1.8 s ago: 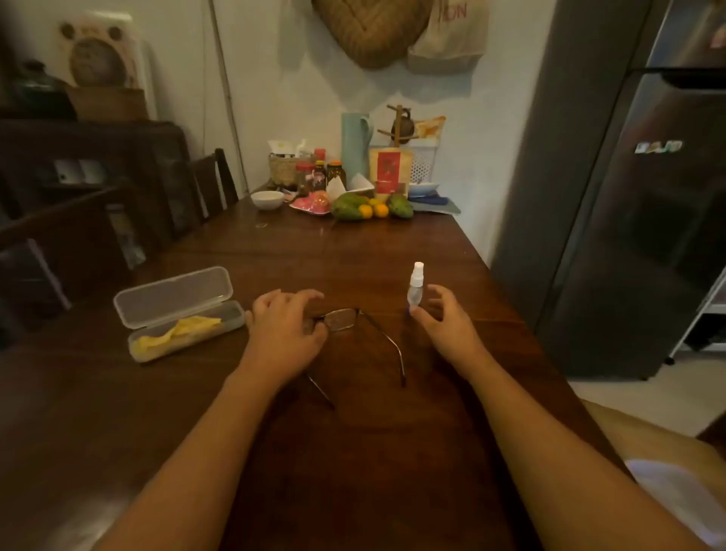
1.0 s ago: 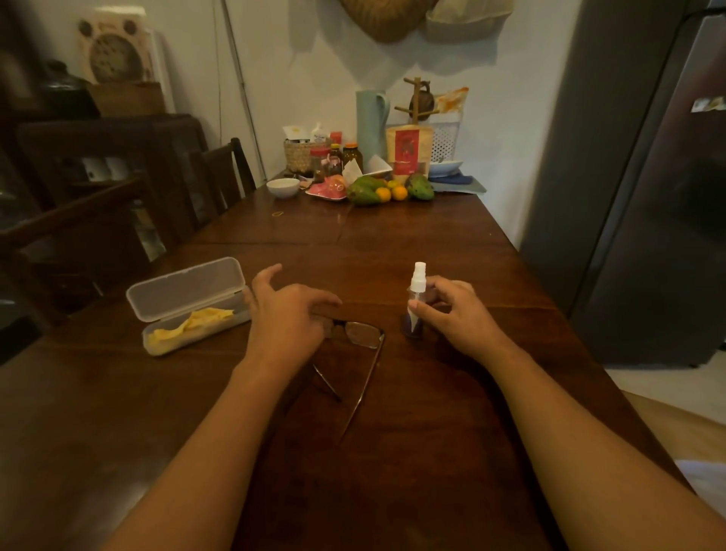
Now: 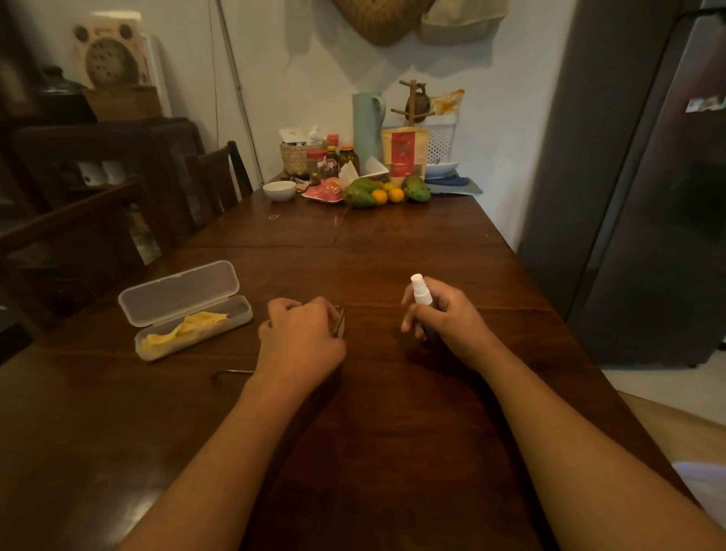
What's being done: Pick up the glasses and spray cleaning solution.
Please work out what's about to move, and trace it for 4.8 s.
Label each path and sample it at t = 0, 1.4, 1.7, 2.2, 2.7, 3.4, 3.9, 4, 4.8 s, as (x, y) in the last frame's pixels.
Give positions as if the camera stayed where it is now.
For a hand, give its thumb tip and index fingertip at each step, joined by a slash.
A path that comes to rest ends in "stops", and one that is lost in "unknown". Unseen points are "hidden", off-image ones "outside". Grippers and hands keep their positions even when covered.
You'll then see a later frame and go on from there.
dark-framed eyeglasses: (339, 323) (358, 299) (360, 301) (368, 305) (368, 305) (354, 303) (342, 306) stops
small spray bottle: (423, 302) (427, 317) (428, 317) (412, 314) (415, 315) (412, 321) (376, 335) stops
left hand: (342, 336)/(340, 316) (355, 307)/(355, 288) (356, 309)/(356, 290) (364, 311)/(363, 291) (363, 313)/(361, 293) (348, 311)/(351, 307) (339, 301)/(346, 300) stops
right hand: (407, 301)/(402, 304) (421, 275)/(422, 323) (422, 272)/(419, 320) (405, 287)/(407, 323) (402, 286)/(411, 327) (391, 287)/(394, 328) (357, 306)/(383, 345) (357, 307)/(386, 347) (353, 310)/(380, 345)

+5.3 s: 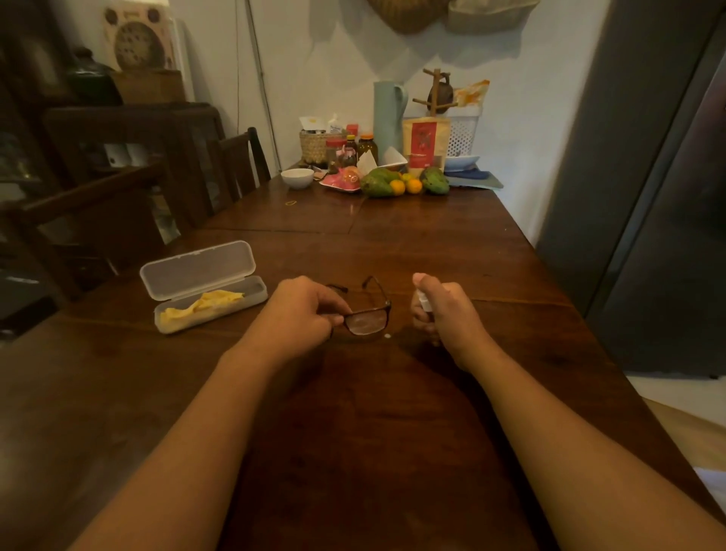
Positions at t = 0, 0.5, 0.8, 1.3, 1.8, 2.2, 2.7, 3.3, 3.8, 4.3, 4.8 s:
dark-framed eyeglasses: (352, 318) (307, 310) (311, 312) (373, 298) (393, 286) (408, 285) (403, 281) (400, 277) (403, 278) (381, 274) (312, 289)
small spray bottle: (425, 303) (428, 303) (435, 297) (489, 281) (445, 293) (452, 298) (434, 302) (412, 307) (423, 303) (435, 298) (434, 293)
left hand: (338, 319)/(357, 313) (404, 313)/(400, 299) (393, 321)/(400, 296) (367, 315)/(382, 296) (340, 303)/(362, 287) (359, 299)/(381, 277) (355, 296)/(373, 279) (350, 296)/(366, 268) (357, 300)/(369, 269) (338, 296)/(355, 277) (281, 319)/(297, 292)
right hand: (415, 272)/(423, 315) (418, 269)/(422, 314) (426, 263)/(428, 310) (494, 247)/(472, 291) (439, 264)/(439, 305) (444, 270)/(451, 303) (446, 263)/(446, 302) (401, 280)/(406, 316) (405, 278)/(413, 316) (426, 257)/(415, 302) (410, 297)/(413, 276)

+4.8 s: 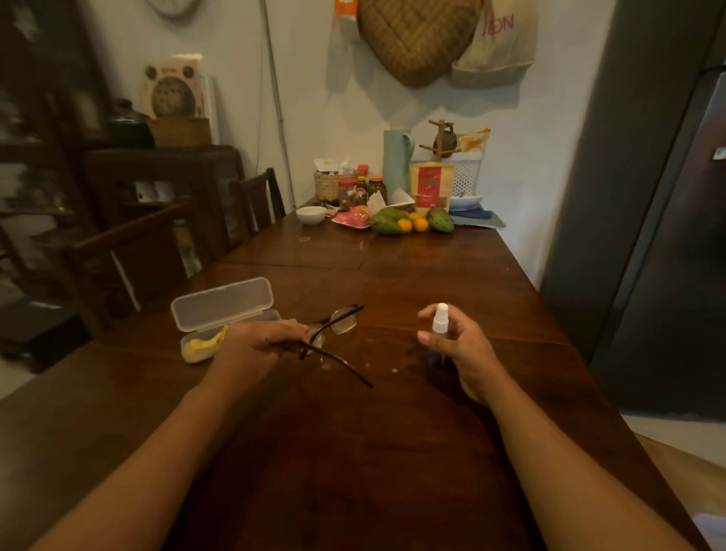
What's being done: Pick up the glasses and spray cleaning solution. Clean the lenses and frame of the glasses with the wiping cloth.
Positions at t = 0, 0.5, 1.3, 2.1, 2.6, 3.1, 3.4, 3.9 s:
dark-framed eyeglasses: (327, 326) (304, 353) (304, 351) (289, 361) (299, 350) (280, 368) (298, 356) (309, 349)
yellow wiping cloth: (204, 344) (204, 344) (204, 344) (204, 338) (226, 301) (304, 351) (312, 378) (321, 380)
left hand: (298, 353)/(315, 329) (274, 388)/(284, 376) (269, 388)/(291, 372) (255, 390)/(272, 385) (259, 387)/(291, 370) (265, 348)/(271, 334) (272, 387)/(285, 371) (270, 368)/(281, 348)
right hand: (416, 334)/(418, 315) (338, 360)/(311, 331) (354, 338)/(339, 348) (219, 338)/(218, 333) (231, 277)/(238, 278) (307, 328)/(304, 316) (312, 353)/(312, 349) (323, 359)/(321, 351)

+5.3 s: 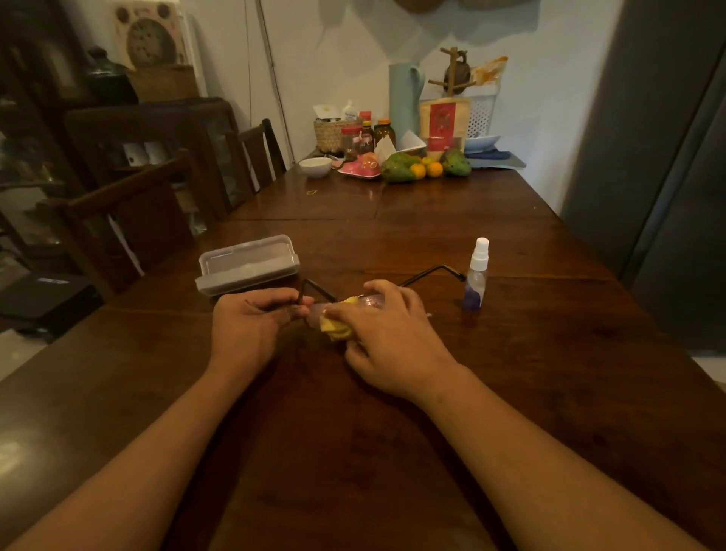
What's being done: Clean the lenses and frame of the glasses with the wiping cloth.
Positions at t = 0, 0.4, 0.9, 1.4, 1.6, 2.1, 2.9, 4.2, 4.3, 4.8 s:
dark-framed eyeglasses: (340, 307) (353, 303) (359, 307) (356, 309) (358, 304) (346, 305) (339, 309) (337, 308) (327, 311) (329, 305)
yellow wiping cloth: (337, 322) (323, 319) (322, 329) (324, 332) (330, 322) (331, 324) (331, 331) (321, 328) (328, 328) (322, 330)
left hand: (299, 308)/(299, 296) (298, 307)/(301, 296) (295, 307)/(301, 297) (293, 303)/(300, 296) (296, 303)/(301, 295) (295, 303)/(298, 291) (295, 305)/(300, 295) (289, 300)/(298, 293) (288, 301)/(296, 291) (285, 295)/(288, 287)
right hand: (346, 339)/(325, 302) (338, 348)/(307, 307) (339, 352)/(307, 311) (345, 352)/(307, 318) (343, 348)/(313, 306) (342, 341)/(320, 305) (357, 348)/(314, 319) (346, 346)/(306, 327) (350, 343)/(313, 325) (347, 344)/(314, 320)

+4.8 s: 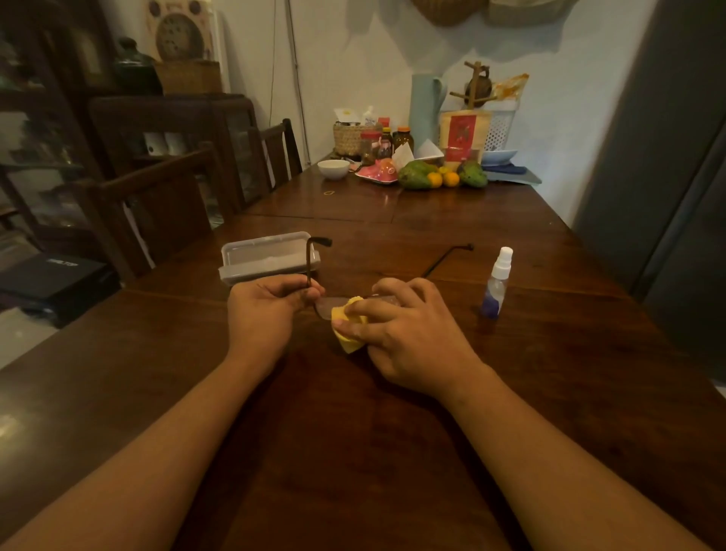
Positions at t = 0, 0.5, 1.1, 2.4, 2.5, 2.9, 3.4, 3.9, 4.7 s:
dark-framed eyeglasses: (353, 302) (345, 306) (366, 309) (360, 310) (351, 308) (352, 309) (343, 285) (348, 299) (349, 303)
yellow wiping cloth: (348, 325) (351, 321) (340, 335) (338, 332) (346, 332) (345, 333) (376, 322) (375, 320) (365, 315)
left hand: (310, 289)/(315, 281) (315, 288)/(318, 280) (317, 293)/(324, 287) (314, 295)/(321, 287) (312, 294)/(320, 286) (318, 298)/(326, 290) (289, 279)/(294, 270) (298, 284)/(301, 273) (306, 289)/(308, 278)
right hand: (368, 342)/(337, 316) (371, 334)/(345, 303) (361, 348)/(327, 306) (360, 351)/(325, 307) (365, 342)/(335, 305) (362, 340)/(337, 310) (388, 301)/(383, 282) (379, 315)/(373, 297) (360, 328)/(357, 292)

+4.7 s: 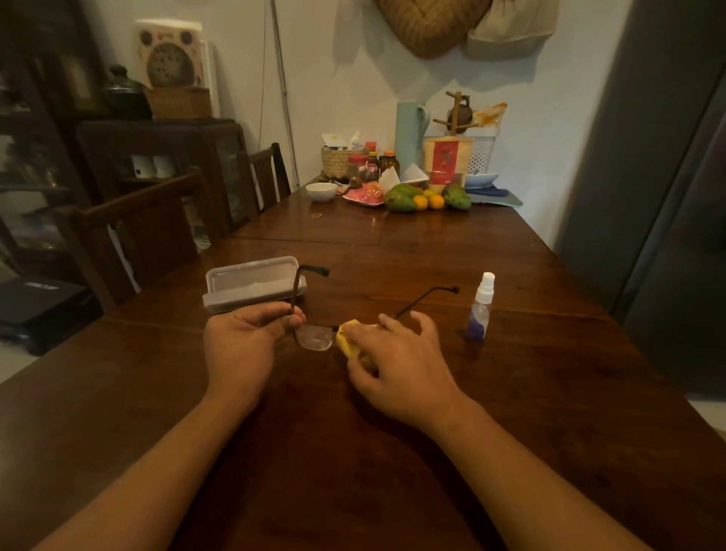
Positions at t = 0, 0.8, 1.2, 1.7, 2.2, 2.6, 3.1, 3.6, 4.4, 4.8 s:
dark-framed eyeglasses: (335, 331) (355, 333) (355, 333) (350, 332) (354, 332) stops
yellow wiping cloth: (351, 342) (372, 333) (375, 330) (369, 336) (372, 339) (374, 342) (376, 339) stops
left hand: (291, 317)/(293, 305) (310, 354)/(323, 336) (308, 362)/(326, 342) (301, 356)/(322, 337) (314, 363)/(323, 339) (316, 364)/(325, 337) (320, 367)/(326, 342) stops
right hand: (346, 356)/(342, 318) (369, 353)/(374, 303) (376, 354)/(373, 305) (374, 358)/(364, 314) (376, 361)/(364, 318) (383, 358)/(365, 322) (383, 356)/(369, 318) (387, 357)/(363, 319) (390, 352)/(373, 315) (389, 351)/(376, 318)

